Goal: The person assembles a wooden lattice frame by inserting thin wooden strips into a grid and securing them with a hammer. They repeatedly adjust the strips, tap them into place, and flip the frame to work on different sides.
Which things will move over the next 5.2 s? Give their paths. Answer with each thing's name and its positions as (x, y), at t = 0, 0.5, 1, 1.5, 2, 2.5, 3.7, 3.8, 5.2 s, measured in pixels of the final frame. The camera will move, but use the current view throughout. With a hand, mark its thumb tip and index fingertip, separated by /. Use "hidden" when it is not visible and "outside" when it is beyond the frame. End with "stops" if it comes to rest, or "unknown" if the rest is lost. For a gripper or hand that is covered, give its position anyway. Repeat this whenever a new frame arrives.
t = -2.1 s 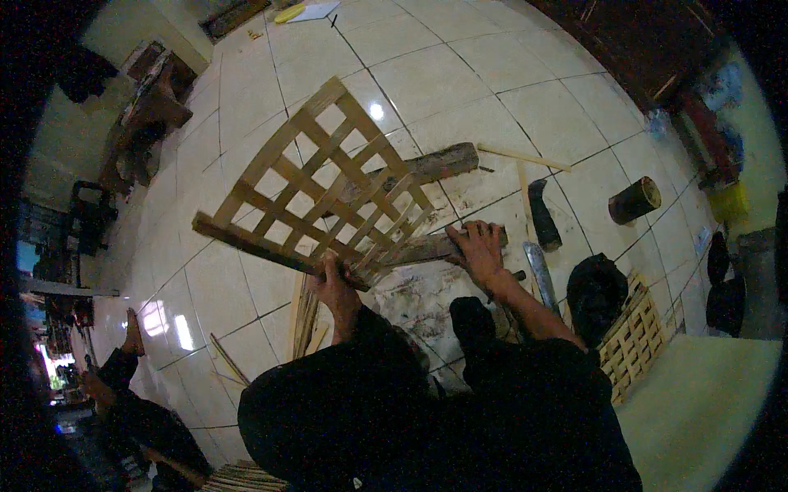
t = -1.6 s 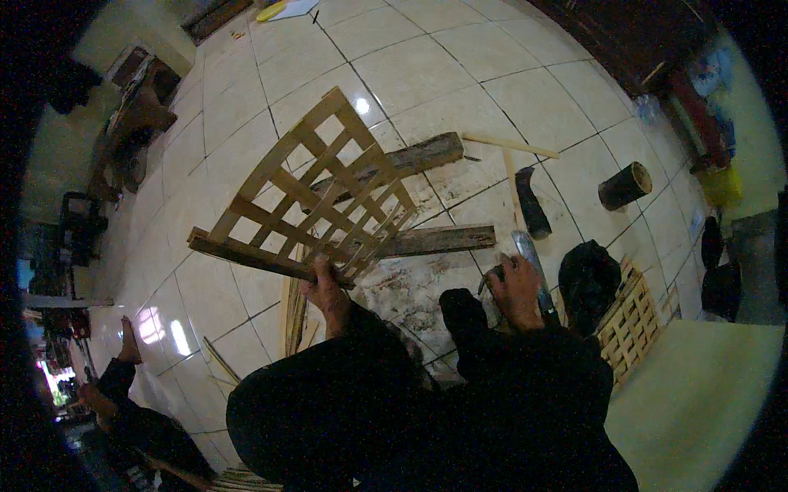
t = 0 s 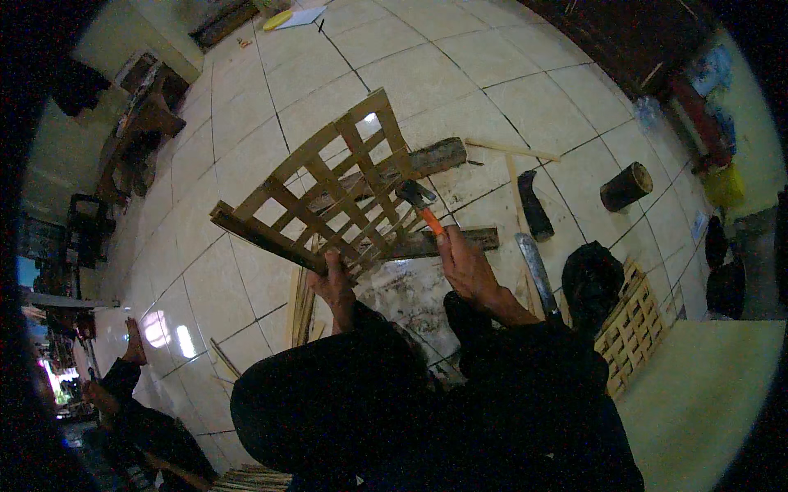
woven bamboo lattice panel: (330, 194) (329, 190) (334, 193) (328, 192) (350, 192) (352, 185) (342, 193) (339, 195) (348, 196)
orange-handled claw hammer: (431, 220) (435, 226) (430, 216) (484, 219) (524, 273) (511, 244) (485, 196) (464, 186) (438, 143)
left hand: (329, 253)/(335, 254) (330, 250)/(336, 252) (333, 252)/(341, 255) (317, 236)/(322, 240) (334, 229)/(337, 236) (333, 232)/(337, 237) (330, 239)/(335, 247) (325, 245)/(327, 252) (336, 249)/(338, 250)
right hand: (439, 243)/(445, 239) (445, 243)/(449, 239) (440, 233)/(445, 229) (487, 243)/(489, 241) (525, 286)/(530, 281) (516, 267)/(517, 257) (497, 222)/(497, 227) (480, 214)/(481, 217) (449, 172)/(454, 152)

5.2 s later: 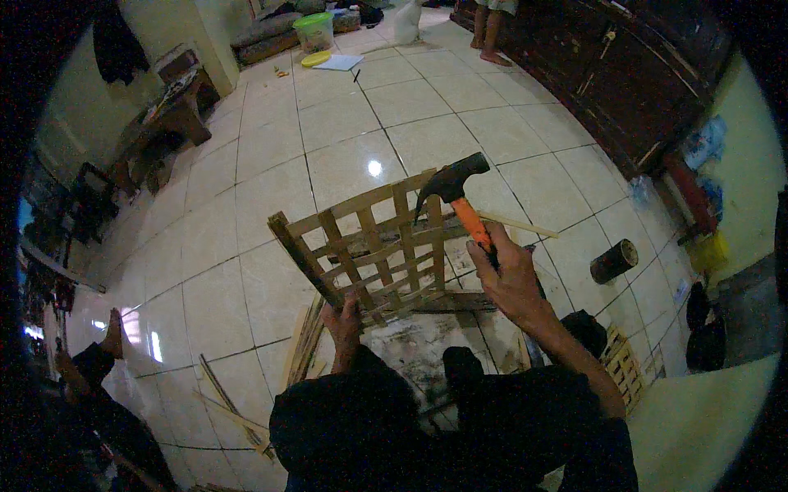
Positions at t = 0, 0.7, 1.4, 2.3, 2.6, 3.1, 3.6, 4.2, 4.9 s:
woven bamboo lattice panel: (369, 248) (371, 251) (370, 251) (383, 241) (407, 248) (419, 246) (409, 247) (408, 262) (410, 268)
orange-handled claw hammer: (470, 219) (456, 215) (459, 229) (529, 327) hidden hidden hidden (529, 328) (529, 328)
left hand: (351, 295)/(352, 297) (350, 293)/(356, 298) (350, 291)/(355, 298) (356, 262)/(357, 272) (374, 266)/(370, 274) (384, 272)/(389, 279) (378, 276)/(380, 280) (381, 229)/(381, 215) (335, 278)/(334, 280)
right hand: (477, 245)/(482, 228) (467, 235)/(472, 215) (470, 247)/(475, 230) (529, 328)/(537, 322) (482, 267)/(482, 260) (472, 244)/(465, 243) (475, 240)/(457, 245) (410, 319)/(404, 329) (487, 295)/(491, 286)

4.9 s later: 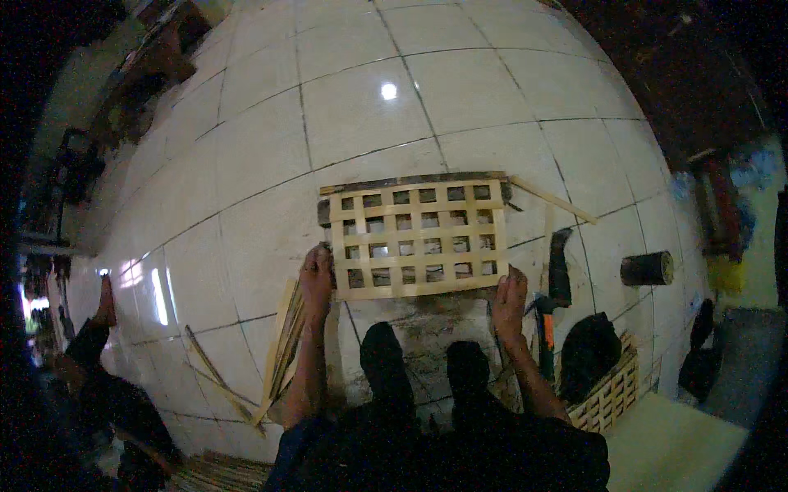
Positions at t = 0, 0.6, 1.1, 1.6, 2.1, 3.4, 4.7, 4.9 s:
dark curved knife: (559, 268) (559, 268) (559, 268) (559, 268) (559, 268) (554, 267) (407, 275) (396, 279)
flat dark wooden plank: (419, 280) (419, 280) (419, 285) (413, 289) stops
left hand: (323, 247)/(322, 246) (324, 260)/(328, 267) (320, 254)/(324, 263) (324, 247)/(314, 238) (419, 243)/(409, 209) (330, 271)/(321, 256) (352, 271)/(345, 251) (353, 270)/(346, 253)
right hand: (503, 279)/(509, 266) (499, 270)/(505, 255) (497, 289)/(502, 271) (489, 288)/(496, 268) (468, 286)/(477, 268) (536, 295)/(546, 278) (414, 277)/(423, 260) (405, 276)/(421, 256)

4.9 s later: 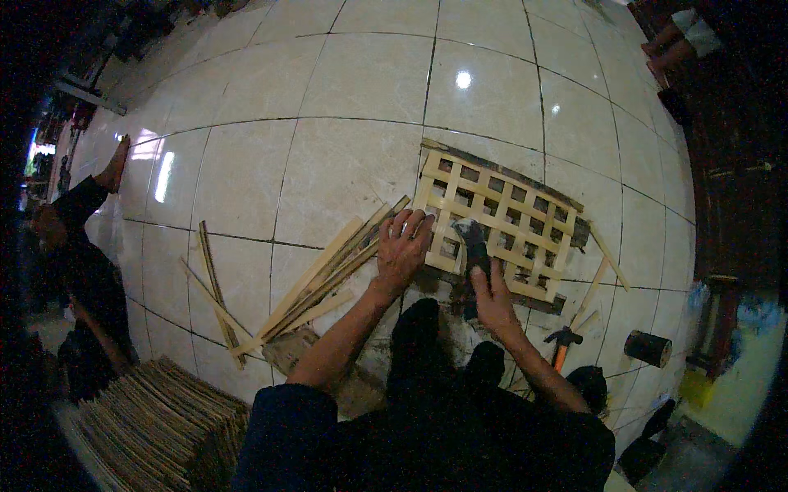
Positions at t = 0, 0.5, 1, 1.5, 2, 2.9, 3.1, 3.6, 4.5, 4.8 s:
woven bamboo lattice panel: (495, 221) (493, 223) (491, 223) (491, 224) (492, 226) (489, 227) (485, 231) (487, 223) (485, 237) (483, 242)
dark curved knife: (475, 264) (489, 248) (491, 245) (477, 238) (477, 240) (590, 334) stops
left hand: (424, 237)/(427, 218) (423, 237)/(424, 221) (422, 235)/(422, 219) (432, 221)/(436, 195) (433, 220)/(436, 205) (432, 218)/(427, 193) (408, 200)/(404, 198) (426, 198)/(425, 201) (413, 225)/(410, 224) (412, 228)/(411, 229)
right hand: (483, 265)/(495, 253) (487, 259)/(490, 249) (492, 250)/(500, 241) (488, 231)/(493, 225) (479, 238)/(485, 232) (575, 337)/(593, 329) (573, 340)/(590, 332) (537, 293)/(554, 280) (541, 304)/(555, 291) (537, 307)/(551, 294)

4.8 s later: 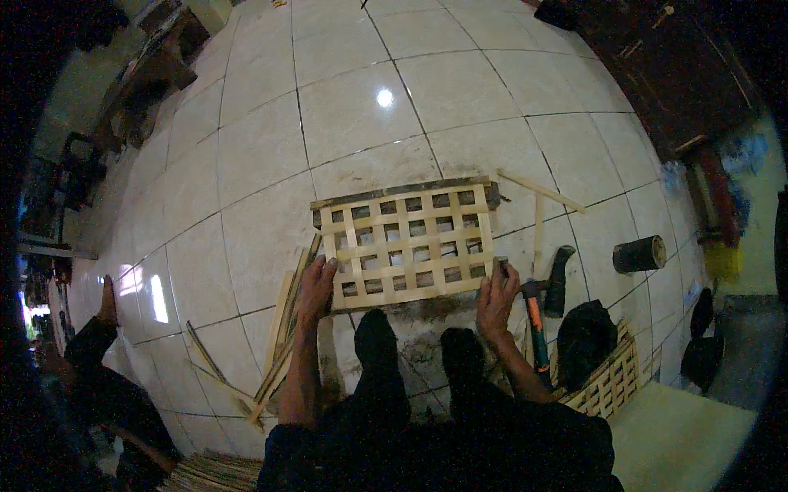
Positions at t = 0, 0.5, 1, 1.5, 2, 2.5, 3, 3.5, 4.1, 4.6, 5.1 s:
pale bamboo strip: (278, 320) (278, 320) (278, 320) (278, 320) (278, 320) (278, 320) (283, 330) (270, 319) (334, 359) (332, 364) (339, 349)
thin pale bamboo strip: (224, 385) (224, 385) (224, 385) (224, 385) (224, 385) (224, 385) (224, 385) (224, 385) (224, 385) (222, 387) (258, 333)
left hand: (336, 260)/(340, 261) (338, 257)/(342, 258) (327, 241)/(328, 240) (334, 219)/(323, 205) (336, 218)/(304, 210) (279, 275)/(274, 268) (292, 317)/(282, 312) (294, 304)/(283, 280) (348, 338)/(331, 317) (240, 379)/(232, 384) (237, 359)/(225, 361)
right hand: (489, 279)/(499, 260) (494, 269)/(503, 251) (498, 256)/(507, 247) (489, 213)/(494, 209) (489, 229)/(495, 221) (530, 232)/(532, 224) (525, 244)/(525, 235) (476, 258)/(471, 250) (413, 316)/(416, 314) (420, 332)/(415, 325) (424, 328)/(421, 321)

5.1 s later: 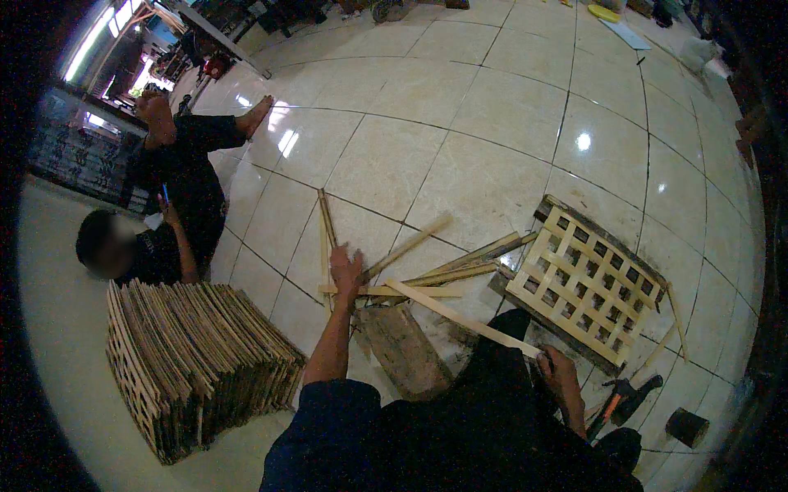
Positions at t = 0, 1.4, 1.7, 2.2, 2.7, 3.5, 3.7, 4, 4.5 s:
pale bamboo strip: (465, 320) (475, 309) (482, 313) (429, 226) (425, 218) stops
thin pale bamboo strip: (400, 252) (429, 250) stops
dark bamboo strip: (332, 244) (405, 236) (421, 240) stops
brown bamboo strip: (425, 279) (425, 279) (425, 279) (425, 279) (418, 279) (404, 243) stops
left hand: (349, 255)/(336, 248) (402, 241)/(401, 220) (445, 288)/(447, 267) (420, 240)/(416, 222) (437, 271)/(438, 260) (442, 266)/(437, 244) (450, 290)/(444, 271) (439, 285)/(433, 276) (447, 284)/(447, 278)

